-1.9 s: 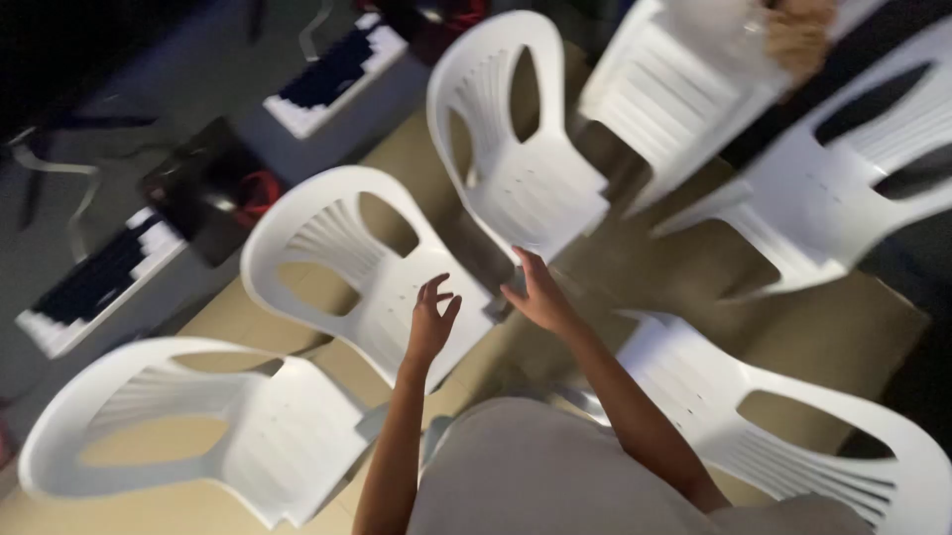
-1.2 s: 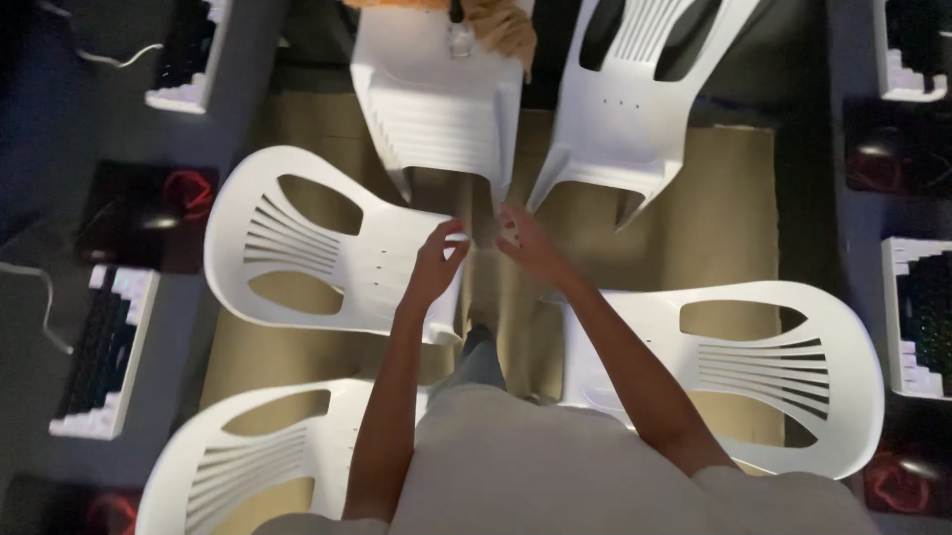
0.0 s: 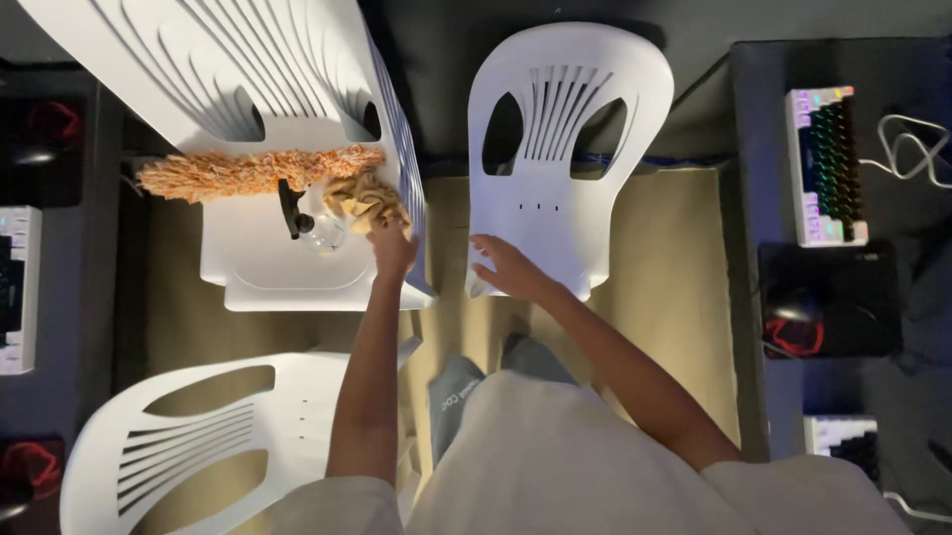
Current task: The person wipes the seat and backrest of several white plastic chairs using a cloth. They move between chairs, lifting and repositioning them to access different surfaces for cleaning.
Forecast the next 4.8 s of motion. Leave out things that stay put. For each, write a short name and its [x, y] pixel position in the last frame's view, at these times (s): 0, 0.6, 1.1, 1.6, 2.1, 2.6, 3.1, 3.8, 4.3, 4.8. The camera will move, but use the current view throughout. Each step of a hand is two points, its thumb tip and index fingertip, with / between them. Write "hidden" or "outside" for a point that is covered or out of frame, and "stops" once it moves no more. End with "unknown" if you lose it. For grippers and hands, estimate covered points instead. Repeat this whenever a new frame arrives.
tan cleaning cloth: [366, 202] [474, 211] [549, 195] [523, 229] [503, 195] [508, 253] [504, 200] [509, 256] [553, 220] [514, 221]
left hand: [415, 238]/[402, 218] [511, 234]/[511, 211] [537, 217]/[535, 201] [498, 243]/[486, 228] [491, 235]/[470, 224] [502, 245]/[484, 231] [499, 246]/[483, 232] [506, 252]/[496, 237] [557, 259]/[545, 235] [557, 255]/[542, 232]
right hand: [473, 270]/[471, 240] [528, 218]/[510, 221] [545, 208]/[551, 188] [515, 247]/[524, 221] [488, 201]/[490, 182] [507, 274]/[490, 255] [492, 206]/[495, 184] [500, 280]/[496, 256] [554, 234]/[551, 208] [524, 247]/[518, 227]

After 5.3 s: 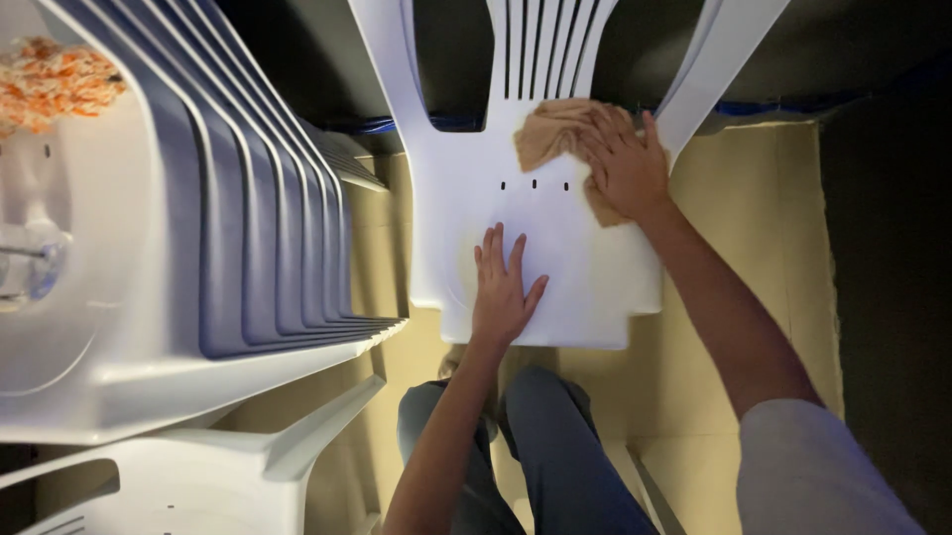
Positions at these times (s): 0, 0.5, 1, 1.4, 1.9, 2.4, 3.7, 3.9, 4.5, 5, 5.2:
tan cleaning cloth: [573, 146] [592, 241] [479, 211] [443, 137] outside outside outside [636, 52] [541, 113] outside outside
left hand: [546, 278]/[521, 237] [547, 275]/[523, 235] [485, 241]/[455, 209] [402, 136]/[365, 115] [375, 87]/[353, 55] outside [619, 39]/outside [594, 115]/[590, 36] [524, 156]/[497, 107] [501, 39]/outside [451, 25]/outside
right hand: [594, 169]/[580, 137] [579, 299]/[592, 250] [463, 253]/[448, 211] [415, 169]/[403, 137] outside outside [682, 24]/outside [640, 114]/[653, 74] [523, 126]/[508, 103] outside outside

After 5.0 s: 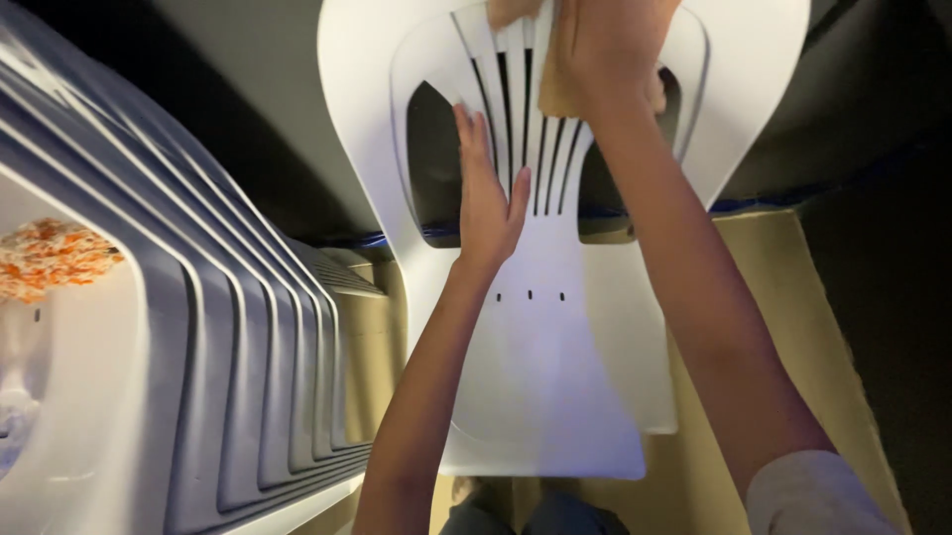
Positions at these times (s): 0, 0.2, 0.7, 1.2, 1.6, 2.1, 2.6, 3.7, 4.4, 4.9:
tan cleaning cloth: [562, 59] [492, 59] [458, 80] [508, 213] [516, 276] [318, 463] [12, 356] [4, 354] stops
white plastic chair: [535, 250] [535, 250] [535, 250] [535, 250] [535, 250] [535, 250] [535, 250] [551, 240] [538, 256] [541, 213]
left hand: [525, 170]/[472, 114] [474, 161]/[425, 119] [475, 160]/[436, 111] [473, 242]/[449, 217] [507, 308]/[476, 272] outside/[206, 454] outside [472, 349]/[408, 342] [456, 366]/[410, 373] [419, 383]/[372, 385]
right hand: [572, 28]/outside [488, 89]/[478, 51] [474, 87]/[452, 69] [511, 238]/[497, 231] [501, 310]/[482, 284] [296, 443]/[293, 421] outside [644, 330]/[681, 331] [637, 350]/[690, 364] [709, 343]/[736, 330]

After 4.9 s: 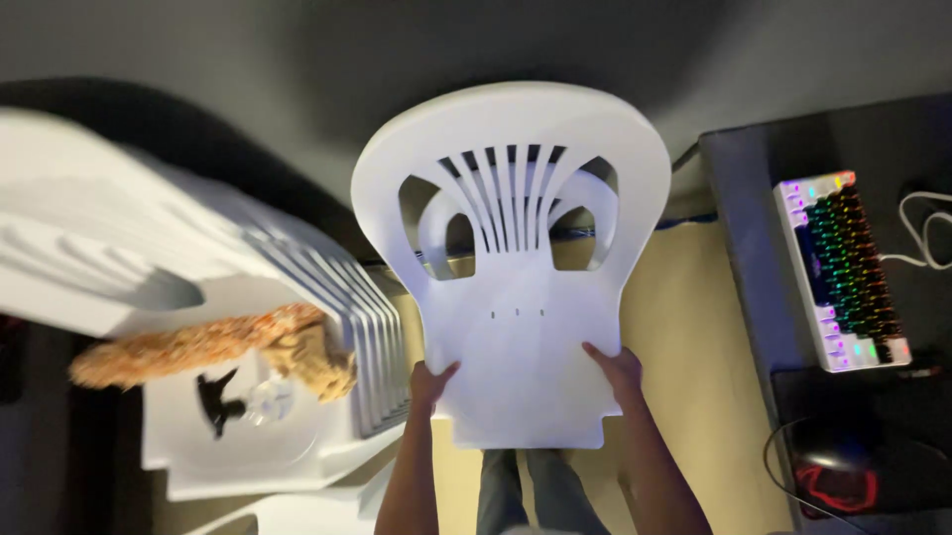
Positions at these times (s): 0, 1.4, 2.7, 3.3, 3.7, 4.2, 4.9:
white plastic chair: [515, 282] [410, 520] outside outside outside outside outside
left hand: [459, 364]/[434, 364] outside outside outside outside outside outside
right hand: [584, 346]/[604, 336] [608, 517]/[619, 497] outside outside outside outside outside

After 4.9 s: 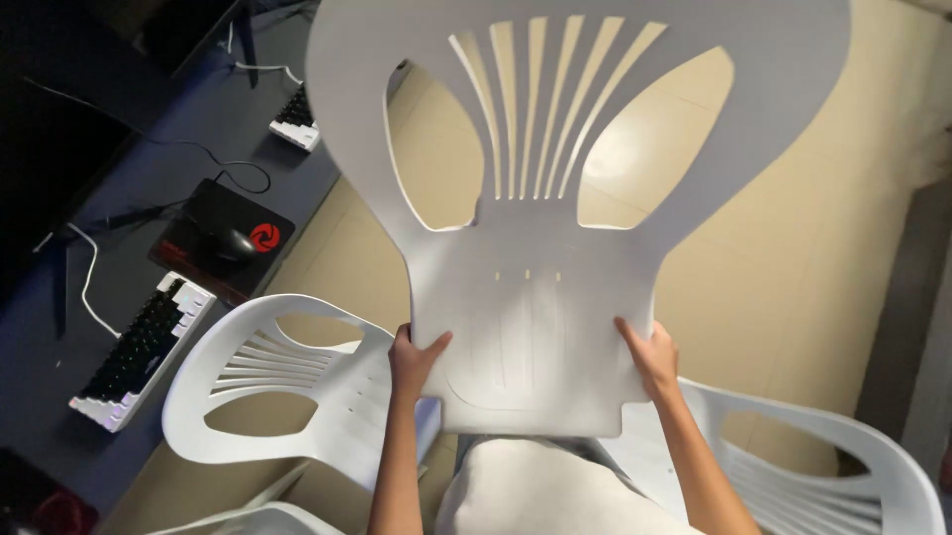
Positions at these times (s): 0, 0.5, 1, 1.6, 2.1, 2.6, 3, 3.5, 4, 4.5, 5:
white plastic chair: [527, 245] [454, 178] [436, 192] [429, 199] [427, 202] [430, 194] [430, 194] [430, 194] [430, 194] hidden hidden
left hand: [451, 335]/[426, 322] [441, 266]/[422, 273] [450, 261]/[436, 275] [451, 261]/[438, 277] [454, 261]/[433, 274] [460, 236]/[435, 242] [452, 305]/[425, 315] [413, 515]/outside outside outside outside
right hand: [620, 320]/[632, 328] [531, 181]/[542, 188] [496, 177]/[512, 181] [480, 177]/[495, 178] [478, 188]/[482, 165] [469, 212]/[452, 187] [449, 286]/[417, 269] [402, 509]/[360, 517] outside outside outside

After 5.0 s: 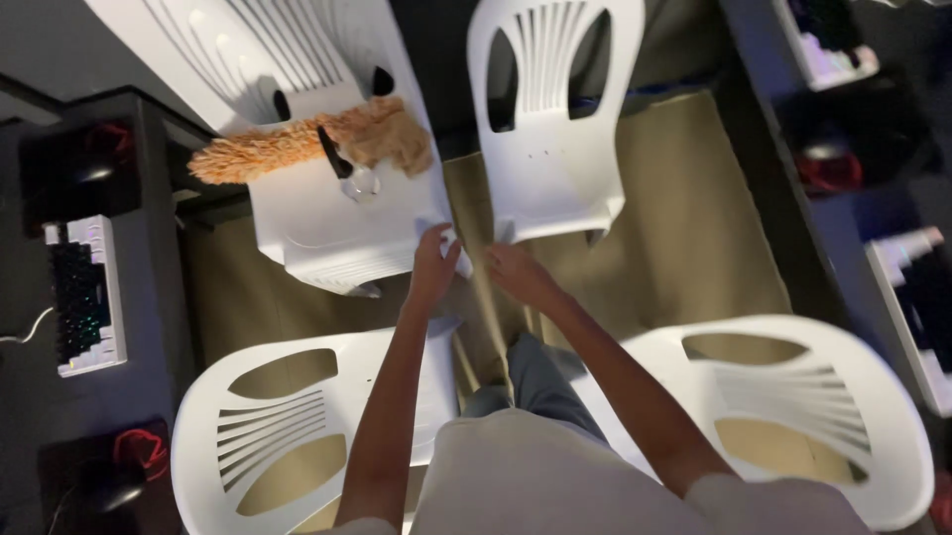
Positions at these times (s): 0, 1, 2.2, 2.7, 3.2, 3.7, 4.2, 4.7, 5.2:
tan cleaning cloth: [390, 141] [475, 162] [520, 141] [506, 184] [505, 159] [535, 211] [532, 129] [551, 202] [574, 122]
left hand: [458, 240]/[449, 222] [508, 133]/[503, 127] [495, 180]/[487, 176] [506, 175]/[483, 169] [503, 177]/[484, 168] [514, 181]/[497, 170] [550, 178]/[531, 162] [551, 180]/[541, 163] [568, 191]/[562, 170]
right hand: [488, 268]/[489, 245] [505, 133]/[508, 131] [506, 143]/[501, 122] [524, 192]/[498, 180] [500, 169]/[493, 152] [536, 224]/[522, 213] [537, 137]/[527, 120] [555, 211]/[545, 201] [576, 135]/[568, 116]

